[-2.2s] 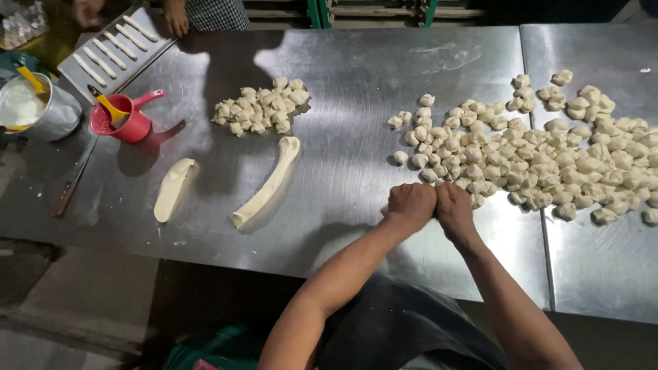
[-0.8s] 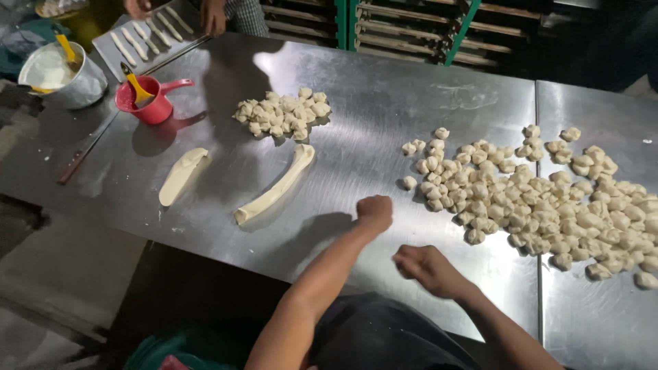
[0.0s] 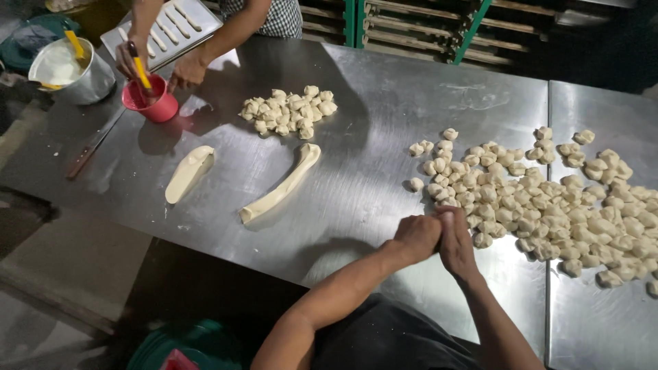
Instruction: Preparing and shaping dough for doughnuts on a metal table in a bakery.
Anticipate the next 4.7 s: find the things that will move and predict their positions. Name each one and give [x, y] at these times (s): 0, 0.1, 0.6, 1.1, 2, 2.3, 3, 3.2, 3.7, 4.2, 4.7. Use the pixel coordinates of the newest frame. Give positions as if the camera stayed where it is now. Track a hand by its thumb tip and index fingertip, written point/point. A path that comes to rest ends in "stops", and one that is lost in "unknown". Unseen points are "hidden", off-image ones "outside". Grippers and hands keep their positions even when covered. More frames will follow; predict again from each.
long dough rope: [286, 187] [286, 187] [286, 187] [286, 187] [286, 187] [286, 187] [286, 187] [288, 173] [301, 145] [401, 198] [395, 248]
small dough piece: hidden hidden hidden [378, 233] [382, 240] [384, 239] [433, 254] [420, 254] [430, 261] [439, 269] hidden
left hand: [439, 227]/[435, 231] [440, 234]/[439, 235] [388, 226]/[383, 222] [394, 236]/[382, 238] [398, 245]/[383, 246] [401, 244]/[384, 249] [274, 207]/[261, 185] [262, 217]/[254, 192] [306, 155]/[303, 154] [360, 186]/[366, 162] [331, 235]/[325, 223]
right hand: [446, 213]/[440, 208] [452, 212]/[445, 215] [412, 246]/[411, 231] [394, 266]/[399, 223] [397, 264]/[401, 223] [395, 263]/[398, 228] [428, 258]/[433, 247] [416, 257]/[420, 247] [430, 264]/[428, 250] [472, 240]/[441, 233] [455, 286]/[466, 276]

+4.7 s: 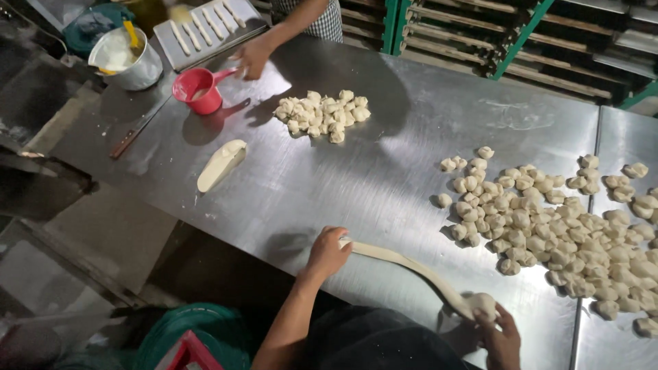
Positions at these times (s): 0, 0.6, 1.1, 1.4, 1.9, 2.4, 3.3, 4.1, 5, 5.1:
long dough rope: [416, 267] [403, 267] [408, 266] [404, 264] [410, 262] [440, 270] [486, 305] [465, 299] [430, 302] [424, 303]
left hand: [351, 244]/[345, 232] [388, 275]/[376, 244] [392, 226]/[378, 200] [364, 248]/[347, 219] [362, 204]/[344, 181] [368, 284]/[356, 255] [465, 329]/[453, 290] outside/[559, 369] outside/[562, 358] outside/[546, 357]
right hand: [476, 313]/[489, 304] [462, 314]/[460, 306] [459, 331]/[469, 319] [464, 340]/[473, 321] [480, 342]/[501, 330] [492, 344]/[500, 327] [568, 329]/[572, 291] outside outside outside

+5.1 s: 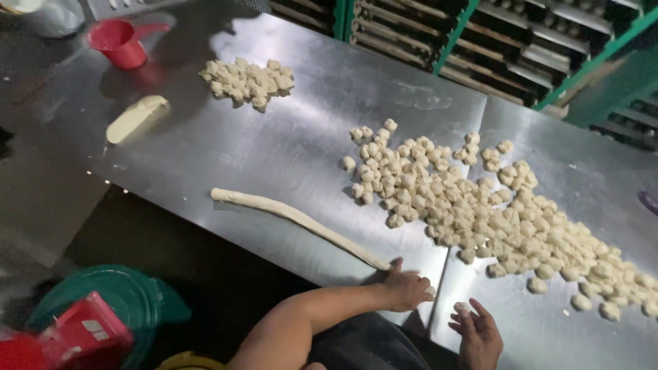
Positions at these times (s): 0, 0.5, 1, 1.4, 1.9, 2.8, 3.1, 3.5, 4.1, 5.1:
long dough rope: [311, 224] [280, 205] [278, 203] [285, 203] [273, 200] [313, 232] [269, 212] [282, 210] [262, 204] [256, 201]
left hand: [431, 301]/[424, 288] [398, 214]/[395, 200] [362, 222]/[361, 222] [358, 200]/[357, 203] [359, 207]/[359, 208] [343, 203]/[349, 191] [360, 210]/[360, 200] [373, 211]/[372, 211] [357, 206]/[361, 207] [349, 203]/[363, 178]
right hand: [464, 310]/[469, 302] [399, 208]/[411, 193] [368, 201]/[370, 200] [357, 211]/[348, 220] [366, 197]/[366, 184] [320, 233]/[322, 232] [361, 202]/[366, 197] [387, 196]/[387, 205] [350, 199]/[354, 195] [343, 202]/[352, 192]

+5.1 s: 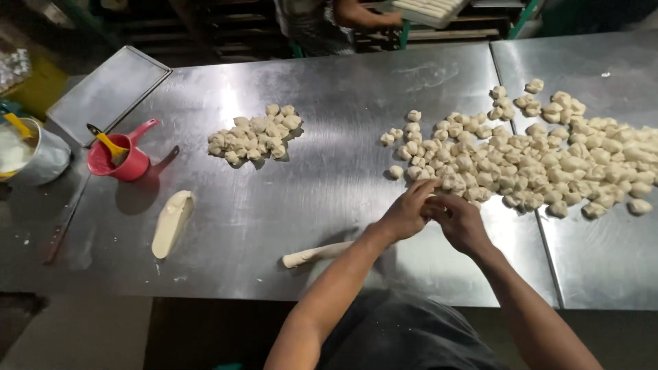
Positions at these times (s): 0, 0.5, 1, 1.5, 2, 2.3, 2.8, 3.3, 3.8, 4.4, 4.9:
long dough rope: [334, 250] [348, 244] [347, 246] [328, 253] [329, 248] [333, 248] [304, 258] [330, 251] [302, 257] [331, 239] [367, 236]
left hand: [431, 211]/[437, 181] [434, 216]/[431, 218] [427, 229]/[422, 230] [410, 217]/[419, 180] [409, 221]/[404, 218] [421, 224]/[417, 225] [372, 212]/[375, 199] [408, 225]/[402, 228] [360, 214]/[361, 201] [418, 217]/[413, 219] [377, 212]/[375, 206]
right hand: [428, 213]/[431, 199] [445, 193]/[443, 201] [437, 209]/[436, 220] [416, 223]/[421, 202] [418, 208]/[418, 201] [418, 201]/[418, 207] [403, 253]/[398, 251] [408, 207]/[404, 201] [383, 259]/[388, 256] [420, 193]/[417, 191] [395, 261]/[399, 263]

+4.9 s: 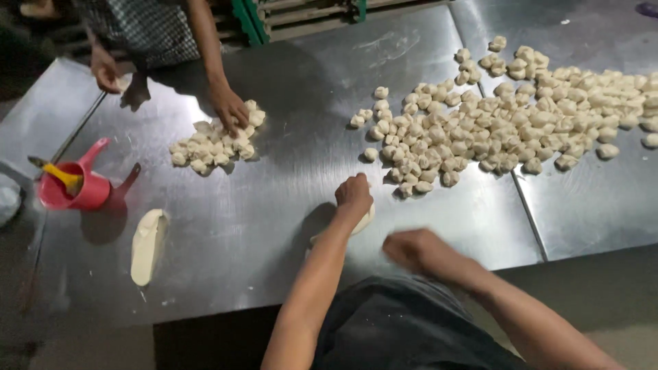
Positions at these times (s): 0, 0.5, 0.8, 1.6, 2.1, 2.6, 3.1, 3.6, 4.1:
long dough rope: [363, 219] [339, 231] [346, 230] [344, 222] [354, 217] [351, 220] stops
left hand: [369, 193]/[367, 188] [421, 194]/[416, 192] [414, 187]/[410, 189] [417, 222]/[408, 163] [421, 212]/[413, 172] [418, 210]/[413, 176] [418, 213]/[410, 177] [417, 213]/[411, 179] [403, 205]/[394, 154]
right hand: [391, 244]/[396, 245] [431, 173]/[432, 160] [422, 173]/[424, 183] [400, 207]/[381, 155] [403, 215]/[374, 174] [403, 210]/[376, 175] [405, 213]/[376, 178] [404, 213]/[378, 177] [416, 186]/[418, 171]

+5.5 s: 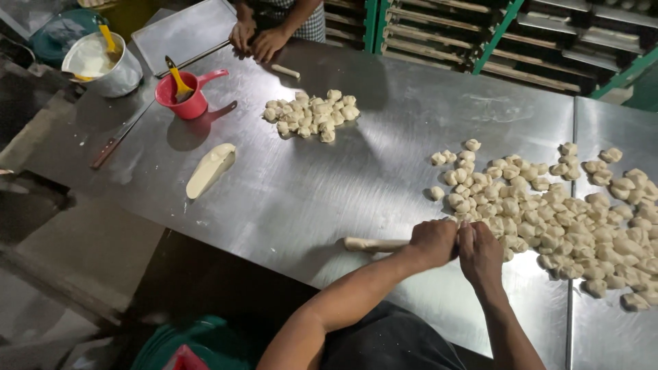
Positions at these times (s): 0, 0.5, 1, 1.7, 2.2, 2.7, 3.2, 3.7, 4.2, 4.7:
long dough rope: [385, 246] [378, 244] [436, 228] [375, 244] [451, 227] [451, 232] [450, 237] [458, 229] [466, 220] hidden
left hand: [459, 241]/[450, 240] [446, 233]/[442, 236] [437, 237]/[435, 235] [422, 222]/[419, 223] [453, 241]/[446, 239] [441, 238]/[438, 238] [456, 245]/[458, 238] [471, 242]/[465, 245] [461, 238]/[473, 195] [478, 251]/[473, 252]
right hand: [465, 224]/[467, 231] [456, 235]/[447, 250] [451, 234]/[450, 225] [452, 234]/[444, 253] [470, 222]/[474, 215] [454, 238]/[448, 252] [471, 239]/[469, 228] [485, 226]/[477, 238] [458, 238]/[469, 213] [487, 229]/[481, 229]

